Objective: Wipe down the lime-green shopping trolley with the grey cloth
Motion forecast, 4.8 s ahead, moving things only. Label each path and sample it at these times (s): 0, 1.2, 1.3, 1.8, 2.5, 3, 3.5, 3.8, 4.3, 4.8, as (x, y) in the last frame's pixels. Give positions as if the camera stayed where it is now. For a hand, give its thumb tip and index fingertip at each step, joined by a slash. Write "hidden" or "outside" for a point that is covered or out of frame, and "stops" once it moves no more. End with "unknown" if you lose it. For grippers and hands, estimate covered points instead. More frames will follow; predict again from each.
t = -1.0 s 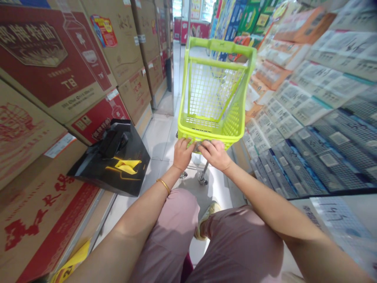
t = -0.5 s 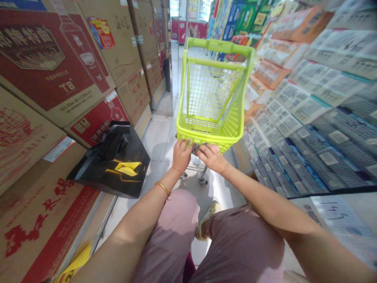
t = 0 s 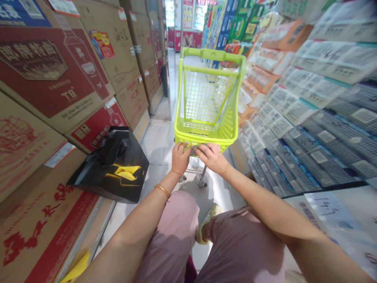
grey cloth: (195, 149) (196, 142) (196, 142) (193, 147) (197, 142) (193, 154) (194, 144) (193, 147) (191, 155) (194, 148)
right hand: (199, 154)/(194, 151) (201, 147)/(197, 143) (200, 147)/(195, 143) (197, 155)/(194, 152) (201, 147)/(197, 143) (195, 161)/(193, 159) (198, 149)/(194, 146) (198, 153)/(194, 150) (195, 160)/(193, 159) (199, 154)/(196, 151)

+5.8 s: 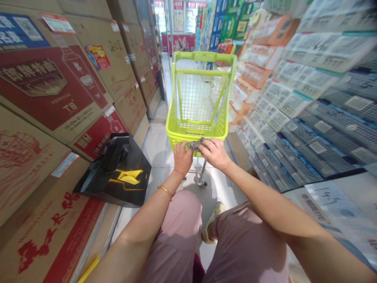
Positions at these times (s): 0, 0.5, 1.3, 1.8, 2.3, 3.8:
grey cloth: (197, 144) (195, 156) (196, 147) (194, 155) (198, 145) (193, 151)
right hand: (201, 150)/(196, 147) (198, 161)/(195, 160) (201, 151)/(198, 150) (197, 161)/(195, 160) (202, 149)/(197, 148) (196, 157)/(193, 157)

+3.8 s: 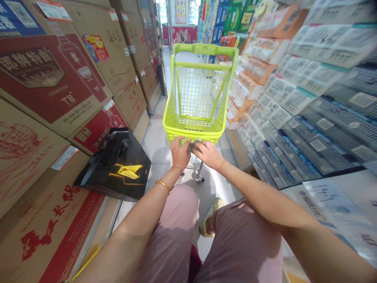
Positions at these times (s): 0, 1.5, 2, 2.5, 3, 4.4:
grey cloth: (193, 146) (192, 150) (194, 139) (191, 150) (193, 143) (193, 146)
right hand: (195, 153)/(192, 152) (193, 156)/(192, 156) (197, 145)/(194, 143) (192, 157)/(192, 157) (197, 148)/(194, 147) (197, 150)/(195, 149)

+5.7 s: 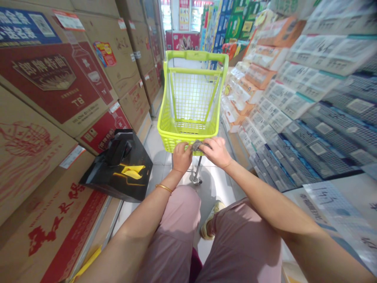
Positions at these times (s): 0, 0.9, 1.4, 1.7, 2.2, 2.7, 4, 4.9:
grey cloth: (197, 145) (194, 156) (199, 143) (196, 153) (193, 149) (202, 134) (199, 133) (197, 136)
left hand: (191, 149)/(192, 147) (190, 149)/(192, 146) (190, 149)/(191, 148) (189, 150)/(192, 146) (189, 150)/(191, 146) (189, 151)/(192, 146) (184, 140)/(189, 135) (183, 139)/(187, 135)
right hand: (202, 148)/(198, 147) (196, 160)/(195, 160) (202, 148)/(198, 146) (199, 157)/(196, 157) (197, 152)/(194, 152) (204, 139)/(201, 131) (198, 139)/(195, 135) (200, 142)/(196, 136)

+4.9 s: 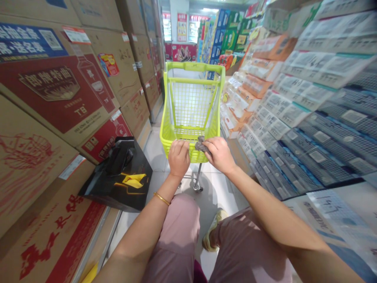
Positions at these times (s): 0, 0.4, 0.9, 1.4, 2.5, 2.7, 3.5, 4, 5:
lime-green shopping trolley: (191, 116) (190, 116) (191, 117) (189, 117) (190, 117) (189, 116) (190, 115) (193, 117) (204, 116)
grey cloth: (201, 145) (193, 144) (215, 136) (200, 143) (194, 147) (210, 147) (209, 147) (198, 148) (197, 143)
left hand: (187, 148)/(191, 144) (186, 149)/(189, 144) (186, 148)/(190, 144) (185, 148)/(189, 144) (184, 148)/(188, 144) (184, 147)/(188, 143) (187, 146)/(190, 143) (180, 144)/(182, 142) (189, 153)/(187, 148)
right hand: (204, 151)/(200, 145) (195, 151)/(189, 145) (216, 140)/(209, 138) (202, 153)/(194, 141) (194, 153)/(186, 143) (208, 152)/(202, 141) (208, 150)/(203, 143) (200, 151)/(193, 143) (192, 147)/(189, 136)

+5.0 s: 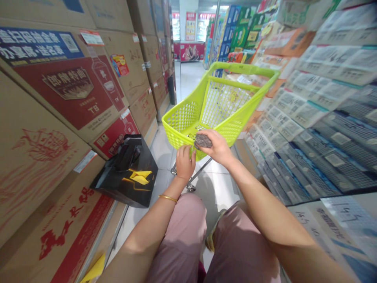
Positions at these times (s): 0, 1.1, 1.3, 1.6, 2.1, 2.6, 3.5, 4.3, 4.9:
grey cloth: (203, 141) (192, 154) (191, 154) (196, 152) (193, 154) (192, 152) (189, 153) stops
left hand: (194, 152)/(193, 147) (187, 152)/(190, 149) (186, 153)/(189, 152) (185, 154)/(190, 152) (186, 154)/(190, 151) (187, 154)/(190, 150) (186, 154)/(188, 149) (188, 151)/(188, 148) (187, 151)/(188, 149)
right hand: (198, 146)/(195, 135) (193, 163)/(189, 162) (192, 158)/(186, 155) (195, 160)/(193, 153) (192, 163)/(189, 153) (192, 155)/(188, 150) (192, 156)/(189, 155) stops

